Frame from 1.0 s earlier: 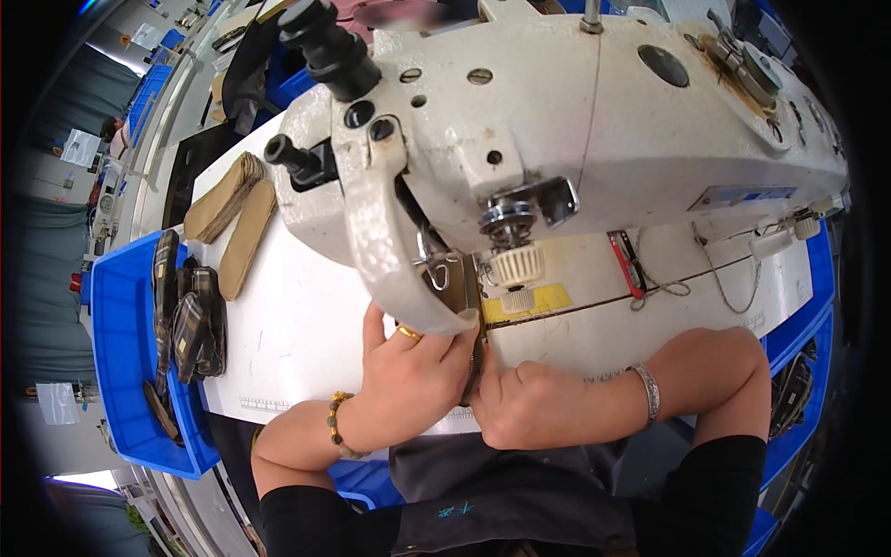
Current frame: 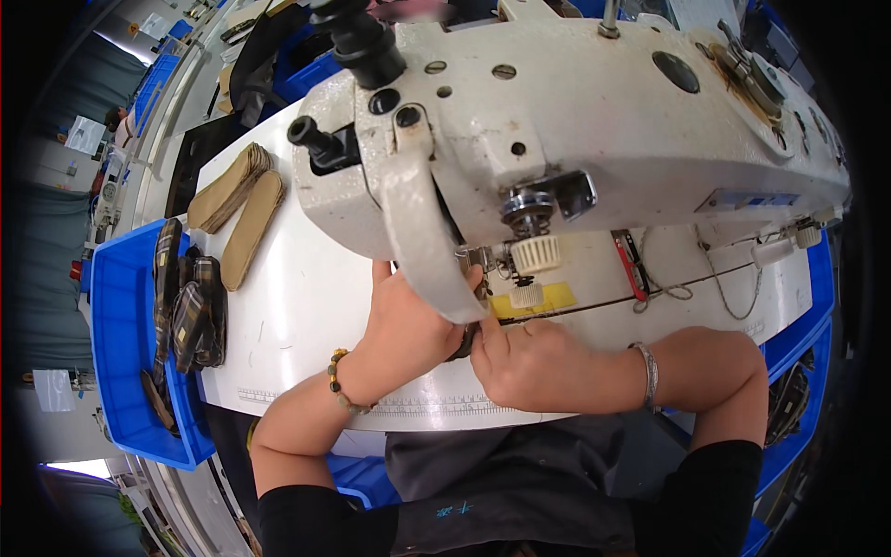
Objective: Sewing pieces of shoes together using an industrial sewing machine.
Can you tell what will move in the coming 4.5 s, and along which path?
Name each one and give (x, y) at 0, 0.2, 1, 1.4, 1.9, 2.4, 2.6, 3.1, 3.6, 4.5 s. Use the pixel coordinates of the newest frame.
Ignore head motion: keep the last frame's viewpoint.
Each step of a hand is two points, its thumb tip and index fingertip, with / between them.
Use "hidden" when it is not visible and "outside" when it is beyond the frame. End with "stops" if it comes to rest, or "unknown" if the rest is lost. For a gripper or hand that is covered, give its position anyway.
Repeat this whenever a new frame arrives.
tan insole with dark plaid shoe upper: (459, 295) (459, 277) (462, 273) (452, 279) (453, 270) (455, 273) (455, 271) (456, 268) (423, 264) (363, 257)
left hand: (453, 303)/(464, 295) (453, 311)/(459, 305) (455, 290)/(463, 284) (444, 318)/(446, 299) (439, 323)/(464, 290) (454, 319)/(472, 298) (457, 319)/(472, 292) (458, 317)/(472, 295) (455, 271)/(447, 273) (430, 290)/(446, 276)
right hand: (503, 355)/(502, 331) (503, 354)/(502, 331) (501, 340)/(507, 331) (496, 333)/(482, 304) (495, 337)/(494, 314) (497, 349)/(488, 325) (499, 348)/(487, 323) (497, 349)/(489, 326) (493, 326)/(487, 312) (496, 326)/(478, 296)

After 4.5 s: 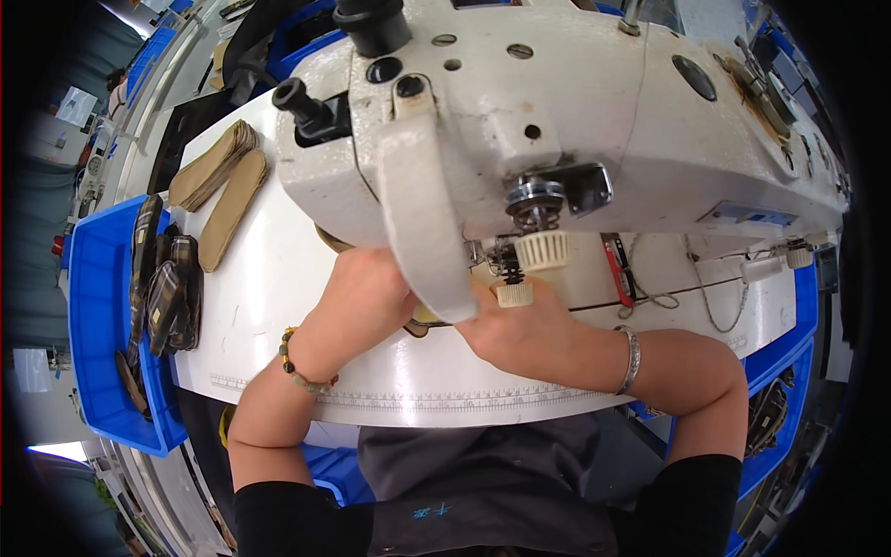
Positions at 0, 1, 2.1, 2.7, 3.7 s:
tan insole with dark plaid shoe upper: (343, 244) hidden (337, 229) (368, 254) hidden
right hand: (475, 322)/(459, 291) (493, 300)/(500, 293) (480, 293)/(467, 278) (485, 312)/(489, 305) (484, 324)/(490, 308)

